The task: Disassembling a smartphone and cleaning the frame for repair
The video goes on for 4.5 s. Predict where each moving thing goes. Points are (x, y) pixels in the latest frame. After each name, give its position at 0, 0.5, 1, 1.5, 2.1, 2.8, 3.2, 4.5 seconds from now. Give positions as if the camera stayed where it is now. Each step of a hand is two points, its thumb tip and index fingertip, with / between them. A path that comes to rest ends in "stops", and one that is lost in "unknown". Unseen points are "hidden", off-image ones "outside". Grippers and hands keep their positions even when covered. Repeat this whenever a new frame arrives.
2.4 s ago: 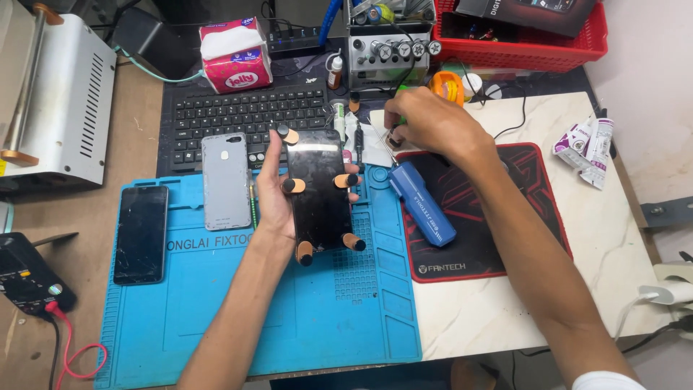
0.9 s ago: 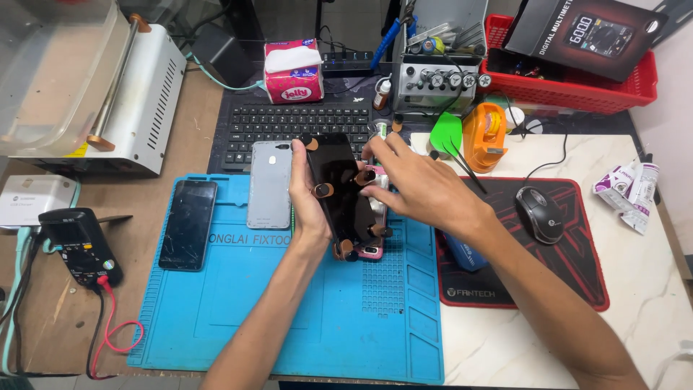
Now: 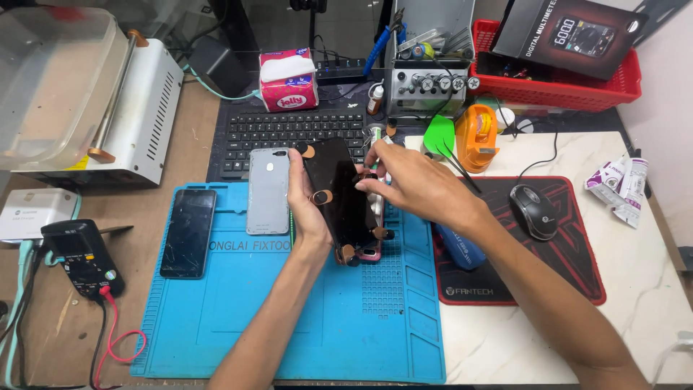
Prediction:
black smartphone: (341, 195) (343, 199) (354, 205) (345, 201) (339, 197) (337, 196) (294, 178) (282, 175)
orange screw clamp with black knob: (365, 177) (378, 171) (443, 163) stops
orange screw clamp with black knob: (305, 149) (303, 152) (321, 154) (311, 152) (303, 150) (301, 148) (254, 134) (242, 135)
orange screw clamp with black knob: (322, 197) (318, 195) (328, 202) (319, 199) (312, 193) (311, 193) (268, 178) (258, 176)
orange screw clamp with black knob: (383, 233) (386, 235) (391, 253) (384, 245) (378, 239) (377, 238) (336, 219) (328, 214)
orange screw clamp with black knob: (349, 256) (345, 253) (343, 265) (338, 260) (332, 255) (332, 252) (292, 237) (284, 233)
crumpled white tissue: (409, 165) (409, 165) (409, 165) (409, 165) (409, 165) (409, 165) (409, 165) (372, 148)
left hand: (300, 148)/(342, 143) (293, 153)/(344, 158) (309, 155)/(369, 166) (298, 154)/(362, 165) (292, 153)/(354, 159) (289, 149)/(350, 154) (241, 138)/(302, 136) (230, 138)/(289, 134)
right hand: (367, 187)/(371, 168) (393, 171)/(388, 161) (451, 167)/(448, 159) (455, 167)/(442, 152) (443, 160)/(436, 143) (396, 175)/(396, 149) (411, 161)/(402, 137) (372, 172)/(365, 164)

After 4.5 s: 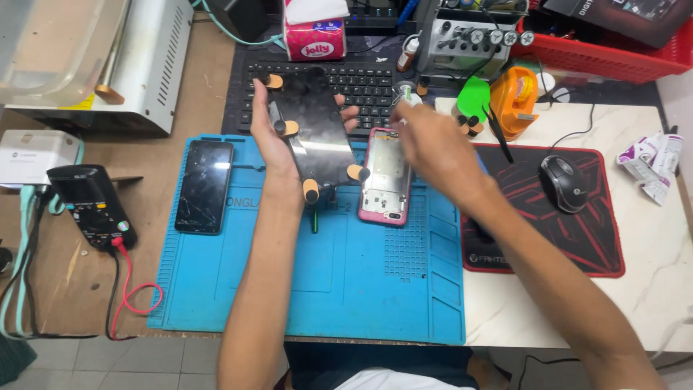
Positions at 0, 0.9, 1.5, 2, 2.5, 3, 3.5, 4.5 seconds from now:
black smartphone: (312, 128) (364, 147) (408, 156) (443, 143) (363, 141) (364, 148) (361, 145) (367, 150)
orange screw clamp with black knob: (461, 122) (461, 122) (461, 122) (461, 122) (463, 118) (466, 113) (420, 104) (418, 101)
orange screw clamp with black knob: (474, 126) (474, 126) (474, 126) (474, 126) (476, 117) (478, 108) hidden hidden
orange screw clamp with black knob: (272, 80) (334, 93) (390, 99) (429, 85) (339, 87) (336, 94) (332, 92) (339, 96)
orange screw clamp with black knob: (286, 128) (338, 141) (383, 145) (419, 130) (339, 134) (337, 141) (334, 141) (340, 143)
orange screw clamp with black knob: (358, 173) (396, 198) (431, 211) (464, 197) (395, 189) (396, 196) (396, 196) (399, 201)
orange screw clamp with black knob: (311, 191) (348, 205) (381, 209) (413, 196) (347, 197) (348, 203) stops
crumpled white tissue: (412, 104) (425, 96) (538, 96) (573, 84) (580, 91) stops
left hand: (259, 82)/(321, 83) (325, 87)/(381, 108) (380, 96)/(436, 121) (421, 80)/(475, 106) (328, 86)/(387, 102) (325, 91)/(388, 112) (322, 91)/(383, 108) (328, 94)/(390, 112)
right hand: (403, 132)/(396, 123) (430, 79)/(430, 57) (537, 80)/(547, 71) (567, 97)/(579, 80) (471, 138)/(463, 121) (472, 122)/(470, 105) (420, 115)/(431, 93) (420, 82)/(420, 82)

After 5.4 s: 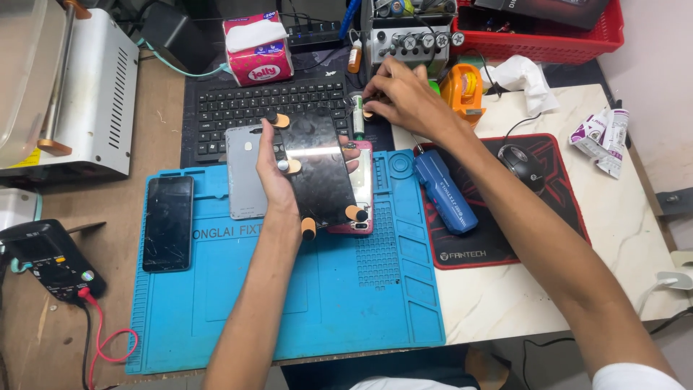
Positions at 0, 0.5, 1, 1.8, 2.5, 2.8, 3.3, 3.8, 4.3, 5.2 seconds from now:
black smartphone: (316, 169) (324, 170) (347, 190) (354, 197) (352, 201) (341, 187) (330, 180) (330, 181) (332, 188) (330, 180)
orange screw clamp with black knob: (279, 120) (286, 120) (331, 129) (337, 135) (320, 130) (392, 103) (383, 92) stops
orange screw clamp with black knob: (288, 166) (298, 168) (330, 180) (338, 184) (340, 186) (321, 179) (308, 172) stops
orange screw clamp with black knob: (356, 213) (363, 216) (373, 242) (375, 245) (371, 256) (366, 244) (359, 236) (359, 235) (366, 229) (365, 220)
orange screw clamp with black knob: (309, 227) (317, 230) (330, 246) (338, 250) (328, 251) (319, 245) (310, 240) (311, 239) (318, 239) (332, 236)
left hand: (267, 119)/(332, 126) (274, 118)/(346, 139) (318, 130)/(365, 148) (321, 131)/(373, 154) (311, 139)/(377, 161) (295, 127)/(363, 151) (284, 125)/(351, 146) (284, 123)/(350, 146) (289, 124)/(332, 138) (297, 118)/(336, 135)
right hand: (366, 110)/(369, 97) (364, 106)/(368, 99) (337, 134)/(347, 127) (335, 152)/(337, 120) (331, 134)/(332, 129) (395, 98)/(396, 88) (385, 107)/(389, 97) (393, 121)/(389, 100) (315, 173)/(322, 147) (310, 172)/(325, 165)

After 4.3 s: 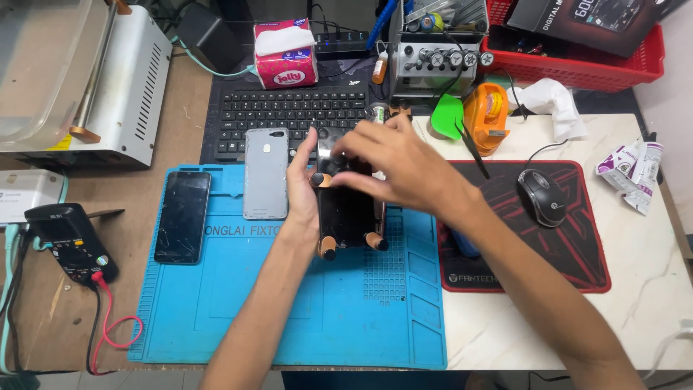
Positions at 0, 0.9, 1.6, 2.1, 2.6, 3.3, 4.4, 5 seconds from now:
black smartphone: (346, 197) (346, 189) (346, 195) (345, 193) (356, 203) (332, 176) (291, 137) (286, 137)
orange screw clamp with black knob: (322, 180) (322, 182) (322, 180) (315, 183) (315, 176) (396, 140) hidden hidden
orange screw clamp with black knob: (377, 242) (377, 232) (380, 232) (382, 230) (385, 244) (374, 220) (353, 133) (350, 134)
orange screw clamp with black knob: (328, 247) (342, 245) (344, 244) (345, 246) (355, 257) (334, 237) (353, 184) (352, 180)
left hand: (310, 130)/(351, 147) (318, 125)/(356, 144) (317, 129)/(347, 155) (308, 130)/(352, 137) (326, 133)/(356, 146) (292, 125)/(348, 128) (350, 125)/(340, 108) (331, 133)/(324, 105)
right hand: (332, 181)/(340, 156) (326, 180)/(342, 173) (333, 185)/(330, 176) (324, 183)/(320, 179) (325, 178)/(315, 172) (397, 141)/(397, 129) (360, 128)/(374, 146) (359, 138)/(368, 129)

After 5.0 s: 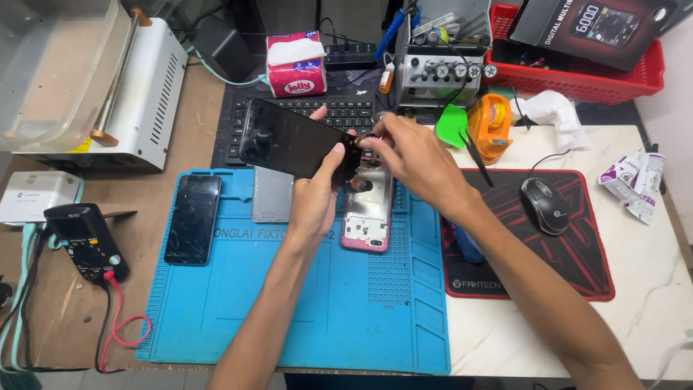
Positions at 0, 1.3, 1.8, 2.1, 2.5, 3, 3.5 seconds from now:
black smartphone: (297, 142) (303, 145) (305, 143) (293, 148) (278, 159) (280, 157) (287, 153)
orange screw clamp with black knob: (358, 140) (413, 146) (413, 146) (412, 144) (411, 140) (411, 140) hidden
orange screw clamp with black knob: (360, 184) (365, 188) (367, 186) (359, 175) (349, 169) (352, 172) (368, 179)
left hand: (340, 139)/(333, 111) (344, 145)/(328, 112) (358, 129)/(360, 126) (321, 127)/(339, 122) (319, 140)/(317, 130) (314, 131)/(313, 119) (317, 142)/(298, 120)
right hand: (367, 144)/(376, 136) (421, 145)/(421, 137) (421, 150)/(415, 140) (368, 154)/(376, 155) (353, 163)/(367, 174) (362, 178)/(356, 167) (383, 183)/(379, 179)

